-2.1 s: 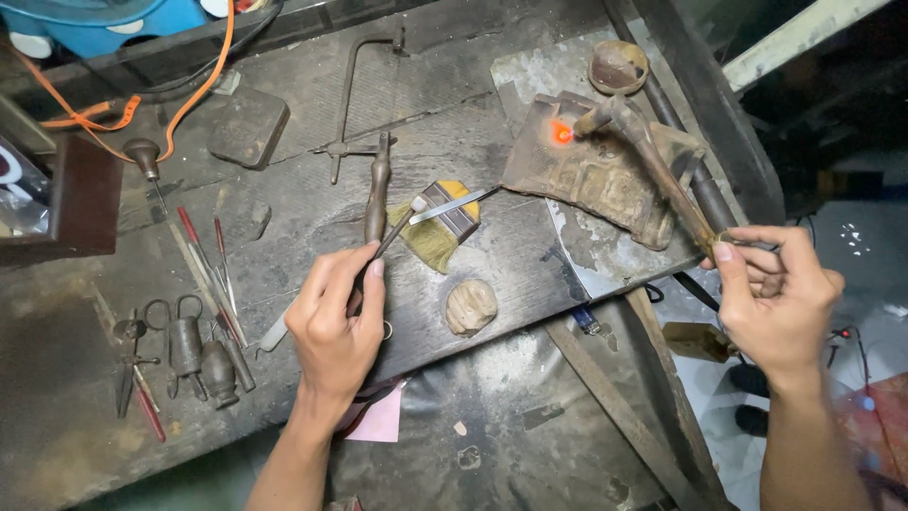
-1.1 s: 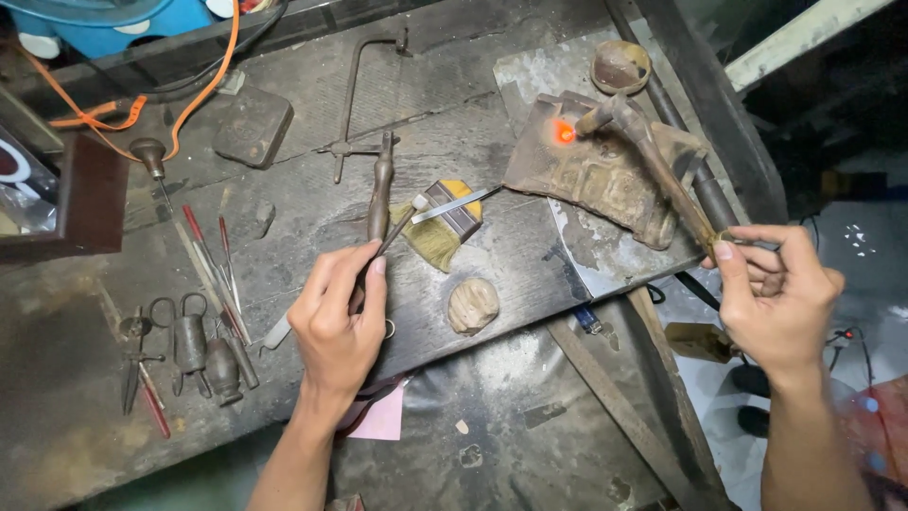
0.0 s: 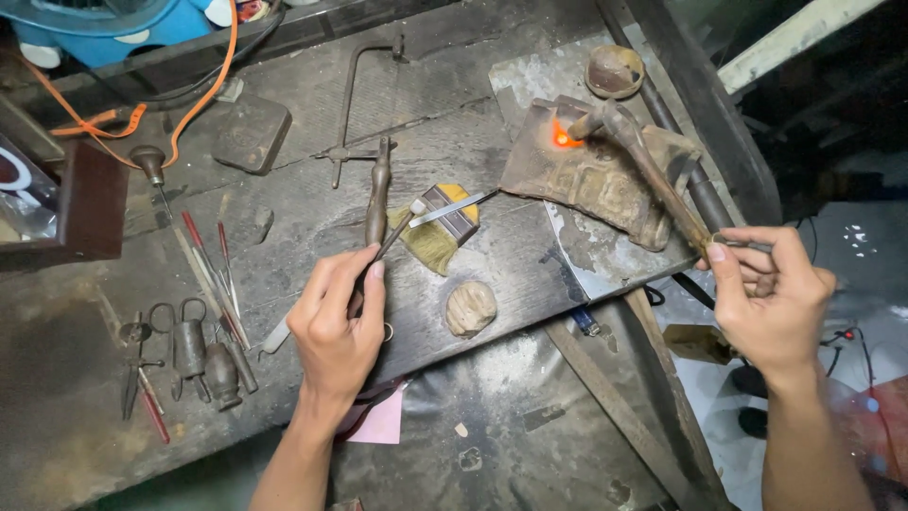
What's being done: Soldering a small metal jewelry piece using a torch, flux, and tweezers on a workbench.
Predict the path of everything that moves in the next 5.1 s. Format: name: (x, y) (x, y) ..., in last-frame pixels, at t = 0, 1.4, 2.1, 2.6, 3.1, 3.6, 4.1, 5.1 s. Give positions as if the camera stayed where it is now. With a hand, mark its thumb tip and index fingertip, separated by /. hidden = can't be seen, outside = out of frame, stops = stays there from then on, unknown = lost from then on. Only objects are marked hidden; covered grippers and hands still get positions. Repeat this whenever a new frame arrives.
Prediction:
brass gas torch: (657, 179) (657, 178) (658, 177) (657, 179) (658, 181) (649, 182) (699, 94) (719, 67)
small jeweler's hammer: (383, 250) (381, 249) (381, 247) (376, 248) (374, 248) (375, 256) (380, 255) (533, 297)
left hand: (374, 267)/(374, 250) (372, 265)/(373, 249) (371, 265)/(372, 249) (366, 265)/(367, 249) (364, 266)/(365, 250) (369, 269)/(369, 252) (375, 269)/(373, 253) (547, 317)/(542, 323)
right hand: (712, 246)/(729, 238) (713, 245)/(728, 237) (714, 247)/(728, 237) (710, 247)/(726, 238) (714, 249)/(728, 240) (703, 248)/(719, 238) (744, 131)/(766, 164) (546, 347)/(536, 321)

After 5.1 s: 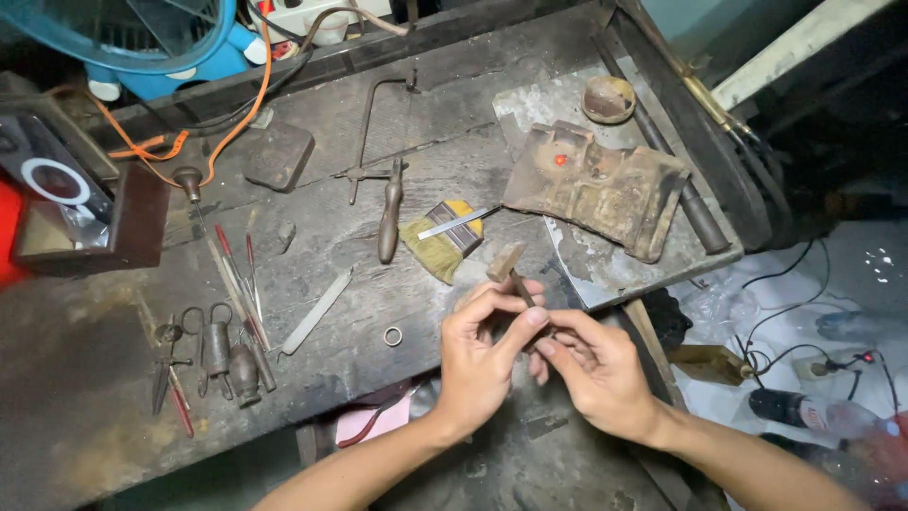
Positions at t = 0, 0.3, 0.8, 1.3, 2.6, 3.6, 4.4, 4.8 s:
small jeweler's hammer: (528, 299) (617, 214) (612, 185) (610, 184) (606, 180) (612, 176) (571, 265) (562, 271)
left hand: (539, 315)/(535, 321) (565, 385)/(569, 348) (553, 423)/(561, 411) (558, 430)/(563, 421) (561, 438)/(565, 428) (560, 443)/(564, 434) (541, 421)/(547, 422) (535, 419)/(544, 419)
right hand: (542, 348)/(532, 324) (622, 229)/(618, 218) (630, 197)/(622, 187) (627, 196)/(619, 188) (622, 188)/(614, 184) (630, 186)/(624, 179) (594, 278)/(589, 266) (580, 280)/(574, 268)

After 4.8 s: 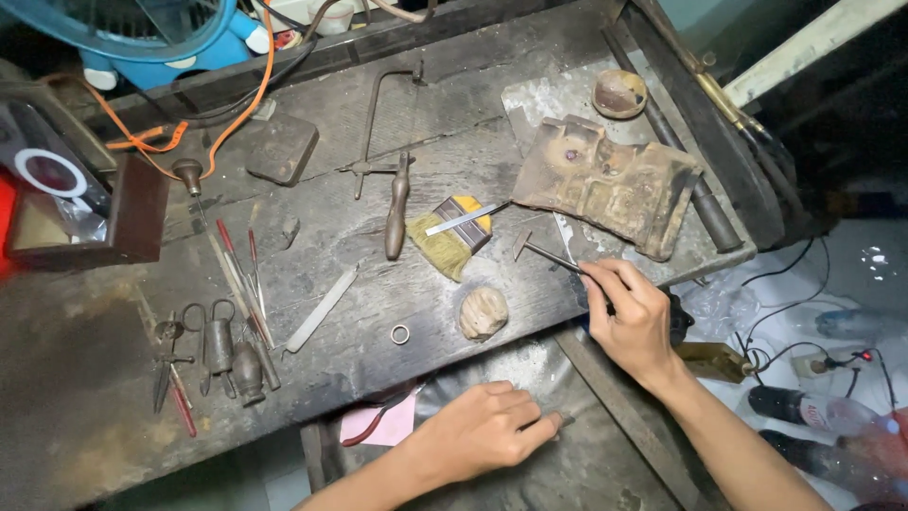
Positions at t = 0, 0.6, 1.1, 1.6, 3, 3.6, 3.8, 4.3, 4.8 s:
left hand: (542, 417)/(552, 417) (537, 412)/(547, 413) (534, 412)/(546, 413) (535, 410)/(543, 412) (528, 406)/(541, 406) stops

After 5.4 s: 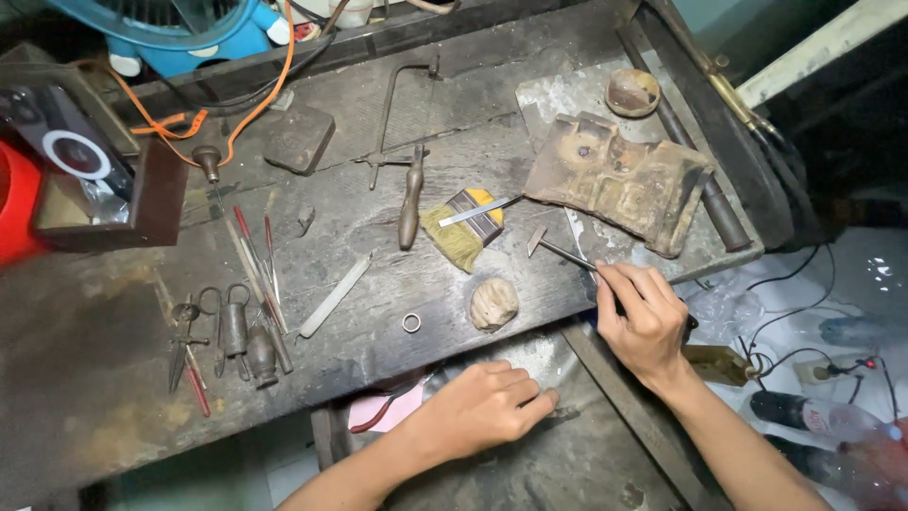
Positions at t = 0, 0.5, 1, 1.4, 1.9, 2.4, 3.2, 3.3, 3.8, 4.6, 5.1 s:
steel tweezers with dark tips: (481, 210) (481, 210) (486, 214) (566, 258) (610, 281) (617, 281) (646, 191) (643, 177) (580, 142) (596, 88) (618, 155)
red plastic bowl: (14, 203) (14, 203) (14, 203) outside outside outside (333, 197) (394, 175) (527, 138) (498, 124) (479, 122)
left hand: (536, 395)/(541, 397) (542, 402)/(553, 405) (68, 253)/outside (43, 258)/outside (17, 223)/outside outside (369, 285)/(232, 168) (425, 263)/(305, 137) (557, 222)/(473, 85) (528, 195)/(434, 79) (514, 199)/(410, 77)
right hand: (604, 270)/(601, 266) (556, 254)/(547, 237) (486, 222)/(484, 224) (541, 264)/(541, 235) (608, 278)/(617, 264) (623, 283)/(634, 267) (672, 196)/(711, 226) (665, 177)/(701, 207) (592, 143)/(600, 145) (610, 96)/(612, 91) (640, 158)/(631, 163)

